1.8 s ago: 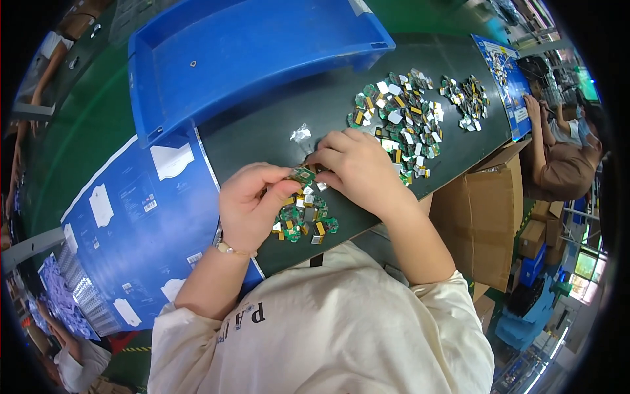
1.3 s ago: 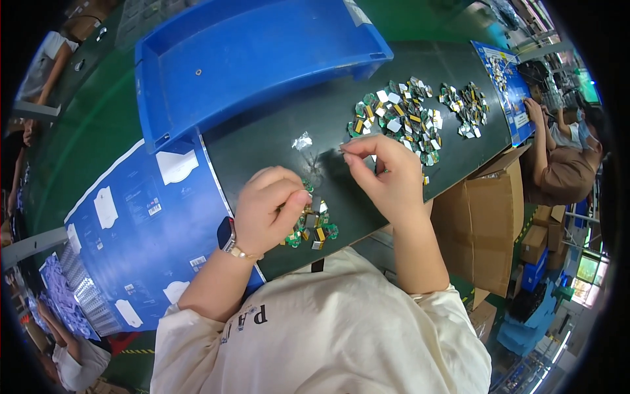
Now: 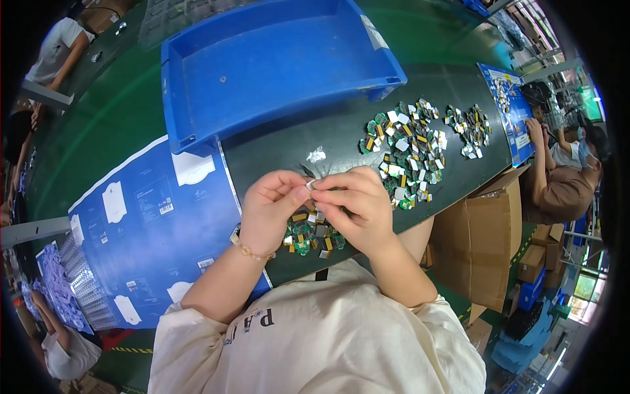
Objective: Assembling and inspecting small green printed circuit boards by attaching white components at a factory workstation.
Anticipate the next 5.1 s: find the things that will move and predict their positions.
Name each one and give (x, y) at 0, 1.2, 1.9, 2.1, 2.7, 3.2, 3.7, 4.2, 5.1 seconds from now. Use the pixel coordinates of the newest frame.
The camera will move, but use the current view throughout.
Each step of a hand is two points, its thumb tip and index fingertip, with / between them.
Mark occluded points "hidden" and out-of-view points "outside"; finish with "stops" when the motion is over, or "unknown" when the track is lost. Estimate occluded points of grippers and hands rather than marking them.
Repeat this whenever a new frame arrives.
green circuit board with white tab: (309, 184) (318, 198) (328, 189) (330, 195) (332, 192) (329, 191) (328, 190) (329, 183) (320, 174)
left hand: (304, 188)/(304, 185) (292, 182)/(304, 183) (313, 194)/(316, 187) (315, 196)/(321, 190) (307, 192)/(320, 189) (306, 188)/(321, 186) (307, 188)/(320, 186) (316, 202)/(317, 194) (306, 190)/(315, 181)
right hand: (323, 206)/(321, 195) (333, 207)/(331, 200) (331, 195)/(336, 193) (331, 206)/(338, 200) (328, 198)/(333, 196) (325, 196)/(334, 195) (323, 195)/(337, 193) (324, 194)/(336, 186) (330, 187)/(336, 182)

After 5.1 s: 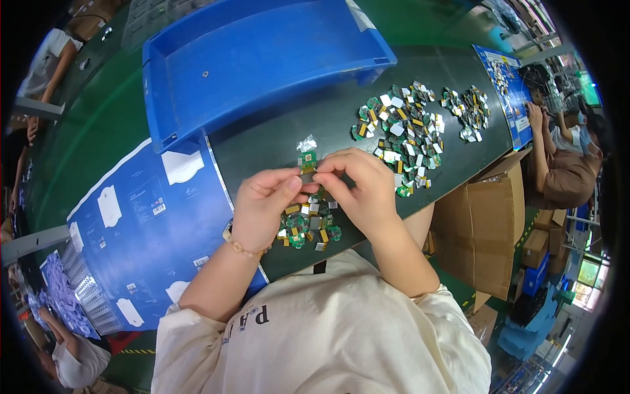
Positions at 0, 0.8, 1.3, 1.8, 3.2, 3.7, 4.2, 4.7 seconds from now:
green circuit board with white tab: (308, 164) (269, 155) (331, 205) hidden hidden hidden hidden hidden
green circuit board with white tab: (358, 131) hidden hidden (358, 133) (283, 163) (293, 177) (296, 185) (304, 179)
left hand: (295, 181)/(304, 171) (258, 161)/(271, 151) (324, 216)/(322, 204) (308, 193)/(303, 197) (283, 175)/(302, 177) (285, 184)/(298, 192) (293, 191)/(301, 196) (296, 188)/(304, 178)
right hand: (319, 176)/(326, 171) (320, 140)/(324, 135) (317, 148)/(315, 124) (363, 140)/(368, 126) (306, 186)/(294, 168) (306, 200)/(299, 182) (304, 205)/(304, 188) (309, 194)/(311, 181)

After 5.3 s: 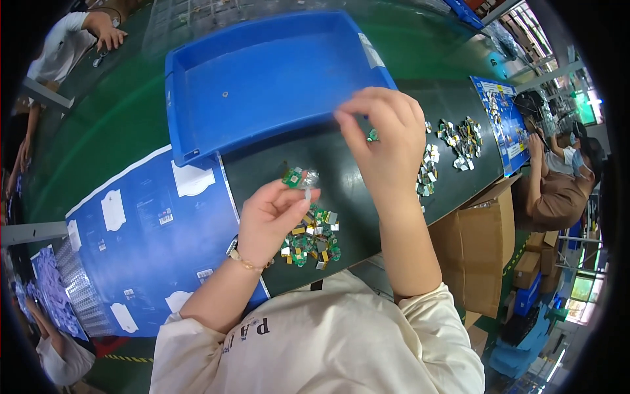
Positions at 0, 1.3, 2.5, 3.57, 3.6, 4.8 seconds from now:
green circuit board with white tab: (295, 179) (329, 206) (336, 220) (328, 208) stops
left hand: (305, 205)/(304, 179) (315, 220)/(326, 204) (324, 233)/(324, 220) (305, 208)/(319, 206) (305, 208)/(319, 205) (312, 214)/(318, 209)
right hand: (350, 110)/(348, 92) (346, 204)/(337, 198) (339, 227)/(341, 220) (323, 216)/(330, 215) (323, 216)/(330, 214) (326, 210)/(340, 199)

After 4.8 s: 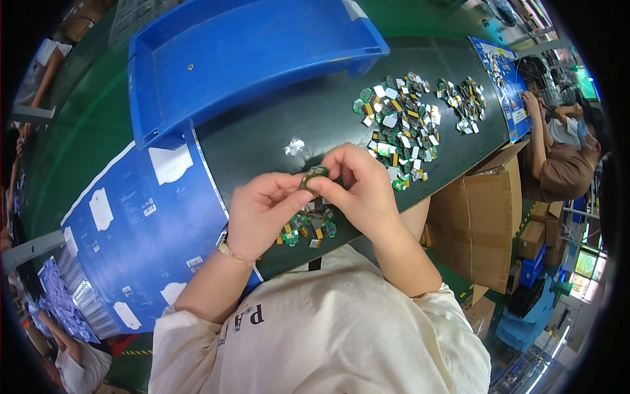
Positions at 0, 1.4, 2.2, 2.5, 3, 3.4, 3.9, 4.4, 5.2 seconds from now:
green circuit board with white tab: (314, 175) (295, 156) (274, 156) (309, 190) hidden hidden hidden hidden hidden
green circuit board with white tab: hidden hidden hidden hidden hidden hidden hidden (404, 159) (303, 171)
left hand: (299, 187)/(306, 181) (282, 174)/(289, 160) (263, 163)/(267, 156) (301, 190)/(302, 183) (308, 198)/(300, 197) (325, 245)/(339, 214) (314, 232)/(328, 223) (302, 198)/(313, 191) (295, 185)/(299, 178)
right hand: (314, 181)/(328, 169) (305, 173)/(315, 169) (306, 146)/(310, 129) (445, 382)/outside outside outside (398, 167)/(395, 151) (405, 161)/(412, 157) (316, 187)/(326, 187)

